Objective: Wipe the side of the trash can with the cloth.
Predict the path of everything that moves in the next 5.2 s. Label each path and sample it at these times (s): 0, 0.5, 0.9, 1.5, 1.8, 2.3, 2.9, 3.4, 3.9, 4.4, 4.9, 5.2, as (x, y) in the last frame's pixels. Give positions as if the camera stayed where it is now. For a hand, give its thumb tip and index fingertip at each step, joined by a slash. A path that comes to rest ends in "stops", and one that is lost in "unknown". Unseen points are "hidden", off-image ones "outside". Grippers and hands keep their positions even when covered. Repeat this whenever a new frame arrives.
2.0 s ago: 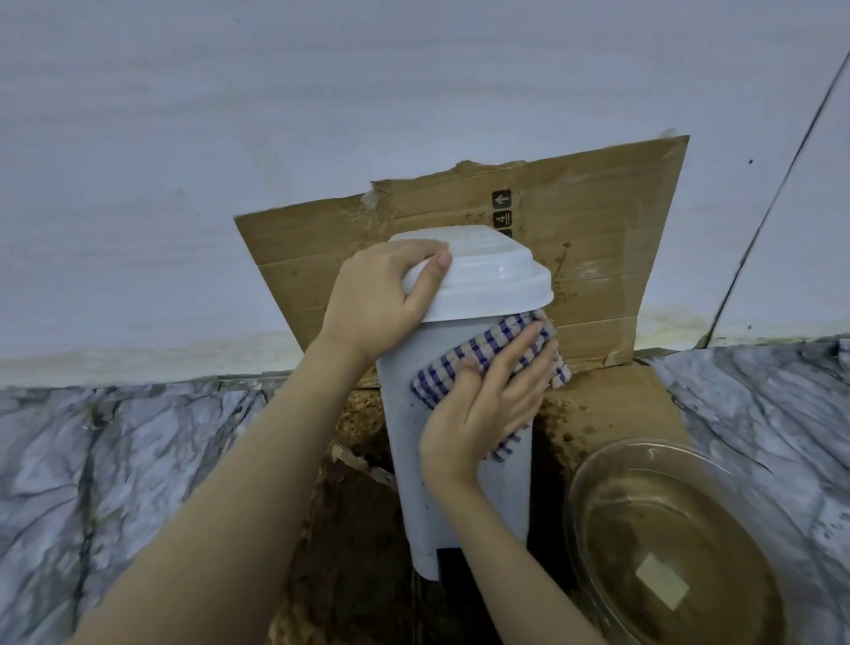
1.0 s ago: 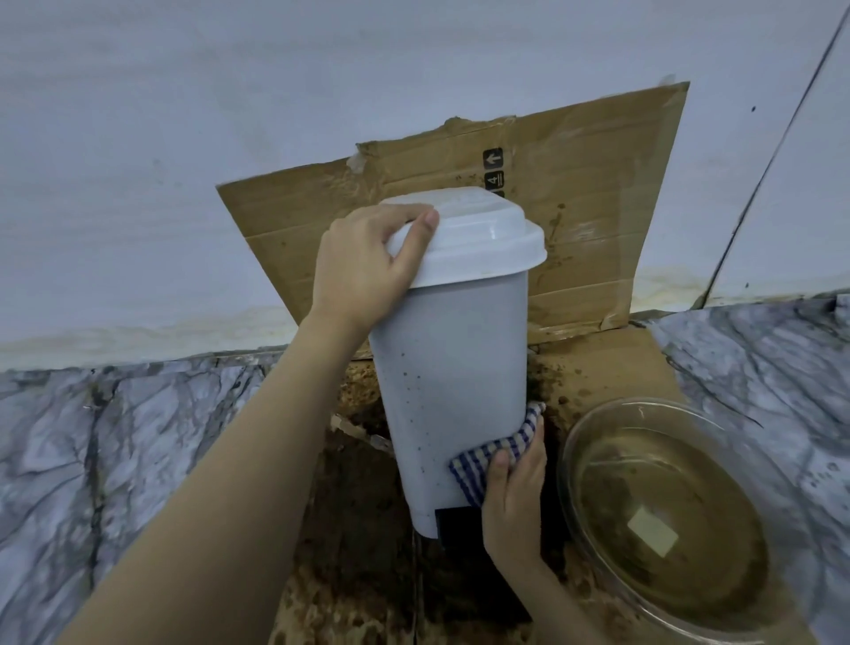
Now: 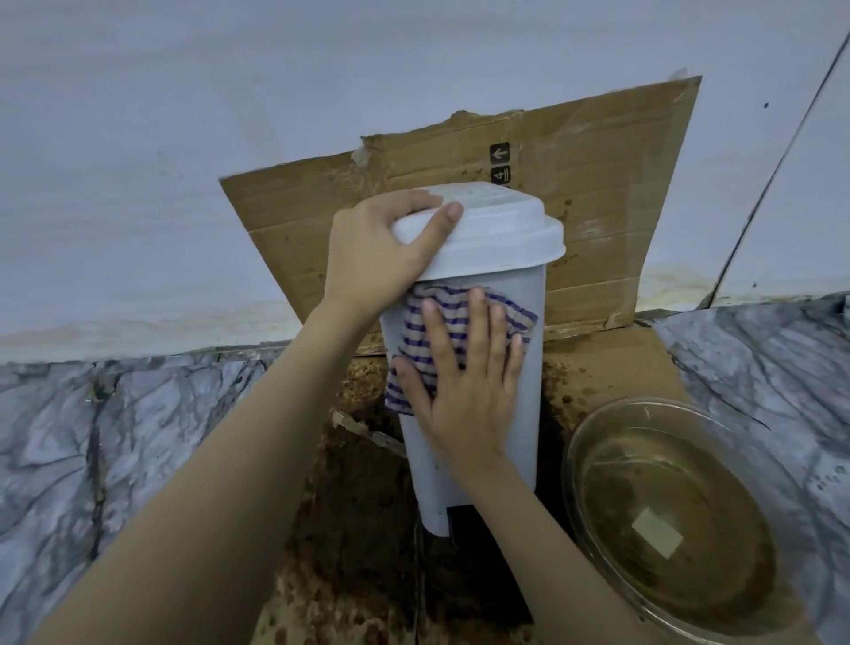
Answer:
white pedal trash can: (471, 346) (468, 343) (470, 344) (470, 339) (467, 343) (467, 345) (472, 366) (484, 407) (478, 411) (477, 400) (465, 390) (441, 392)
blue checkered cloth: (454, 339) (449, 331) (469, 436) (455, 375) (460, 463) (480, 367) (541, 416) (552, 435) (569, 458) (570, 451) (623, 379) (605, 350)
left hand: (453, 196)/(446, 202) (411, 205)/(427, 205) (412, 208)/(429, 206) (409, 207)/(425, 204) (407, 215)/(423, 208) (404, 211)/(420, 205) (409, 273)/(419, 249) (448, 399)/(446, 345) (388, 275)/(371, 248) (428, 290)/(415, 305) (390, 296)/(364, 311) (366, 320)/(322, 341)
right hand: (403, 355)/(444, 297) (397, 345)/(442, 289) (423, 461)/(452, 405) (400, 398)/(437, 342) (414, 485)/(421, 433) (431, 377)/(492, 320) (586, 396)/(554, 388) (572, 390)/(634, 357) (595, 414)/(638, 378) (591, 419)/(630, 382) (618, 334)/(621, 342) (587, 312)/(585, 326)

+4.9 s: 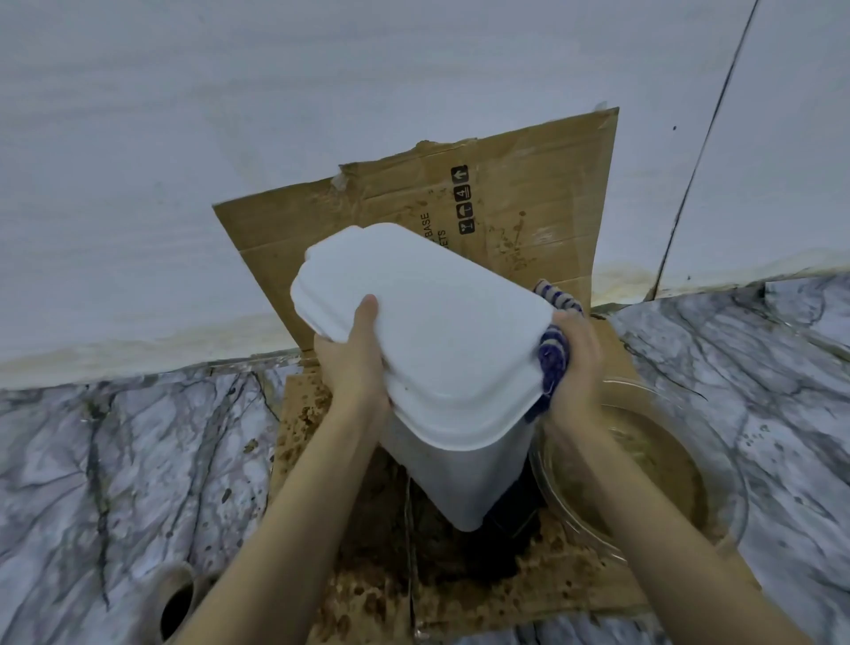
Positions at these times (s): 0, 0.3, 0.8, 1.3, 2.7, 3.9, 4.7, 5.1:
white pedal trash can: (436, 366) (417, 369) (409, 371) (404, 355) (396, 357) (401, 331) (403, 328) (409, 325)
blue checkered cloth: (554, 346) (539, 325) (512, 401) (514, 364) (501, 343) (483, 304) (479, 315) (403, 326)
left hand: (371, 295)/(350, 310) (352, 315)/(316, 337) (288, 268)/(252, 308) (293, 291)/(287, 301) (322, 331)/(303, 314) (311, 257)/(315, 252) (312, 252)/(317, 247) (313, 247)/(319, 245)
right hand: (548, 313)/(549, 317) (524, 297)/(523, 308) (508, 365)/(559, 339) (517, 339)/(551, 305) (473, 330)/(536, 317) (481, 290)/(518, 272) (462, 312)/(509, 286) (367, 343)/(383, 300)

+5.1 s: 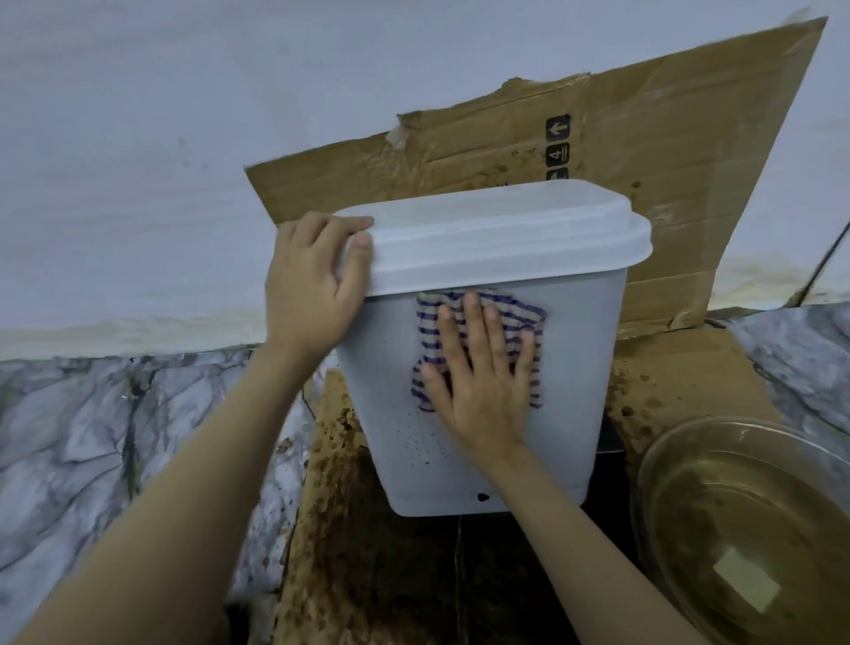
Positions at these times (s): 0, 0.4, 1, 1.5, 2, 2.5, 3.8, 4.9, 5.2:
white pedal trash can: (485, 343) (477, 343) (475, 346) (479, 344) (475, 341) (475, 336) (468, 331) (468, 330) (467, 339)
blue checkered cloth: (475, 343) (461, 348) (416, 358) (507, 390) (454, 437) (543, 451) (547, 357) (562, 438) (597, 359)
left hand: (356, 227)/(366, 223) (353, 241)/(370, 227) (349, 245)/(365, 231) (386, 221)/(374, 226) (385, 224)/(390, 223) (380, 214)/(388, 216) (370, 212)/(384, 210) (371, 214)/(384, 214) (373, 224)/(382, 224)
right hand: (423, 361)/(450, 306) (411, 353)/(446, 306) (372, 369)/(388, 320) (475, 402)/(491, 358) (419, 456)/(411, 417) (525, 447)/(572, 421) (522, 339)/(572, 317) (573, 417)/(601, 414) (644, 355)/(618, 343)

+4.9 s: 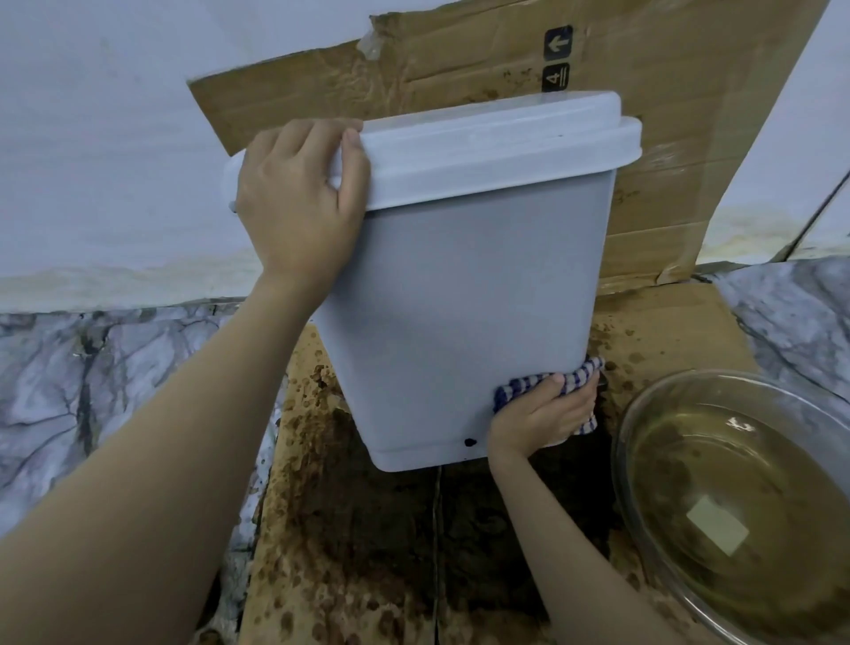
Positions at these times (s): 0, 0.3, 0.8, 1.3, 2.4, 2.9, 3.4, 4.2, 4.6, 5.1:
white pedal trash can: (452, 273) (450, 282) (454, 318) (461, 334) (448, 354) (469, 349) (517, 303) (489, 358) (483, 350) (473, 342)
blue checkered cloth: (547, 392) (589, 309) (624, 261) (629, 327) (567, 331) (624, 278) (694, 205) (645, 396) (554, 413) (498, 358)
left hand: (335, 125)/(353, 130) (338, 138)/(351, 143) (365, 222)/(362, 202) (347, 161)/(265, 150) (352, 198)/(341, 207) (405, 240)/(384, 264) (468, 194)/(426, 217) (394, 244)/(373, 259) (362, 261)/(389, 282) (336, 286)/(348, 256)
right hand: (560, 370)/(588, 367) (641, 303)/(612, 291) (716, 225)/(726, 209) (729, 294)/(746, 286) (551, 265)/(667, 254) (534, 248)/(645, 209) (622, 194)/(611, 159) (633, 382)/(688, 295) (411, 506)/(415, 325) (449, 366)/(454, 310)

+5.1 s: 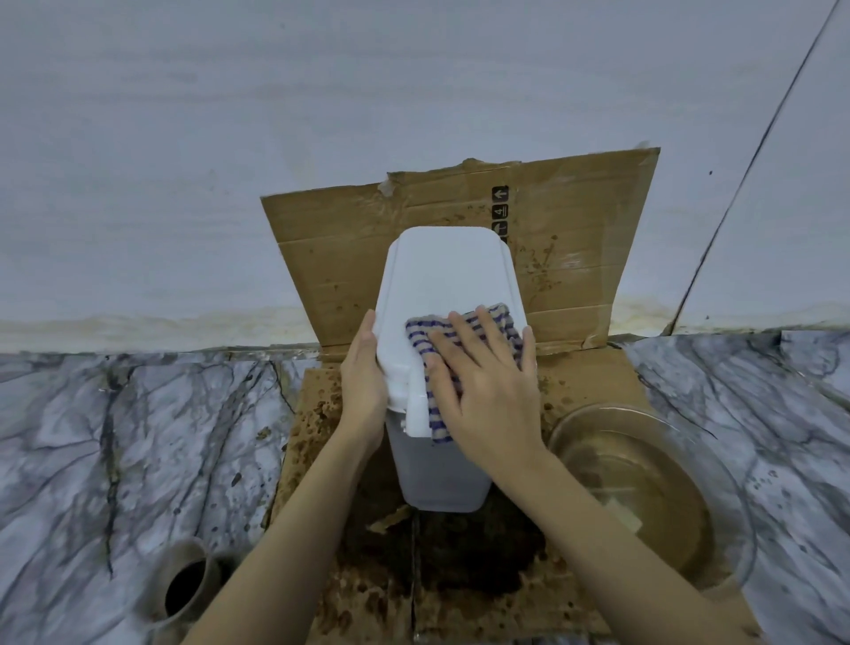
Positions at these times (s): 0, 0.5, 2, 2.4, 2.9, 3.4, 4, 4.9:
white pedal trash can: (446, 362) (453, 364) (454, 342) (456, 325) stops
blue checkered cloth: (458, 356) (451, 374) (473, 278) (482, 313) (436, 333) (441, 330) (476, 328) (468, 439)
left hand: (373, 325)/(376, 311) (375, 326)/(378, 310) (433, 259)/(427, 231) (437, 234)/(440, 226) (439, 233)/(441, 223) (430, 235)/(436, 227) (424, 234)/(430, 230) (419, 234)/(430, 231)
right hand: (436, 355)/(438, 336) (406, 384)/(427, 345) (470, 271)/(479, 246) (461, 326)/(510, 291) (402, 343)/(414, 300) (405, 337)/(416, 297) (470, 318)/(515, 291) (449, 445)/(486, 408)

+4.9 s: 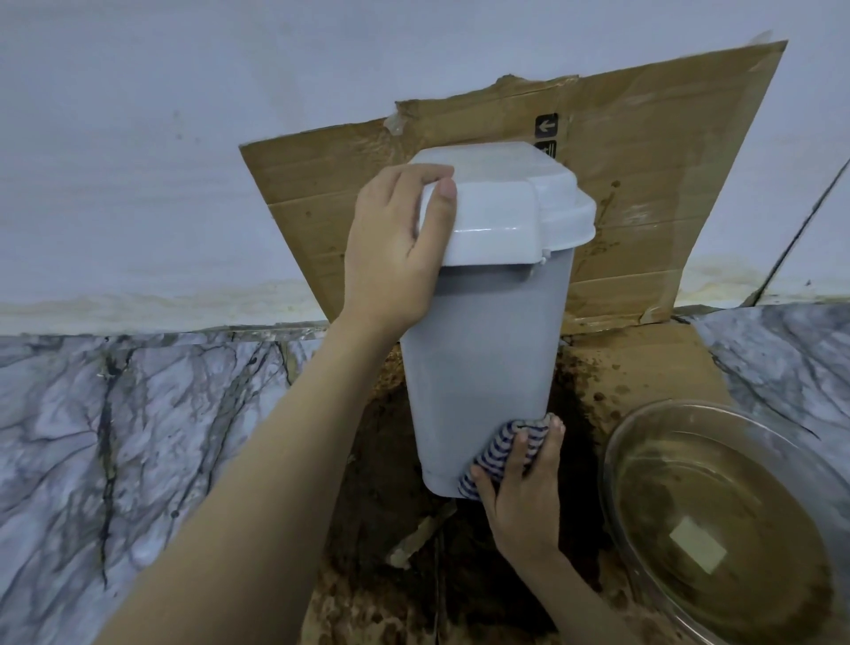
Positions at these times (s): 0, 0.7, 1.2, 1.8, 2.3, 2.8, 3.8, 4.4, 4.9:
white pedal trash can: (485, 313) (497, 305) (496, 308) (496, 310) (491, 311) (488, 318) (496, 368) (494, 349) (494, 349)
blue checkered cloth: (505, 455) (475, 423) (456, 417) (512, 460) (509, 470) (533, 378) (582, 426) (716, 474) (697, 511)
left hand: (434, 175)/(452, 173) (435, 172)/(456, 172) (437, 172)/(457, 175) (445, 171)/(464, 174) (434, 176)/(460, 173) (430, 202)/(449, 193) (472, 390)/(463, 330) (643, 333)/(606, 258) (641, 332)/(596, 270)
right hand: (480, 460)/(530, 416) (426, 432)/(449, 392) (415, 429)/(416, 394) (477, 469)/(506, 429) (541, 457)/(555, 447) (582, 350)/(558, 338) (644, 387)/(595, 379) (719, 457)/(739, 454) (705, 526)/(708, 490)

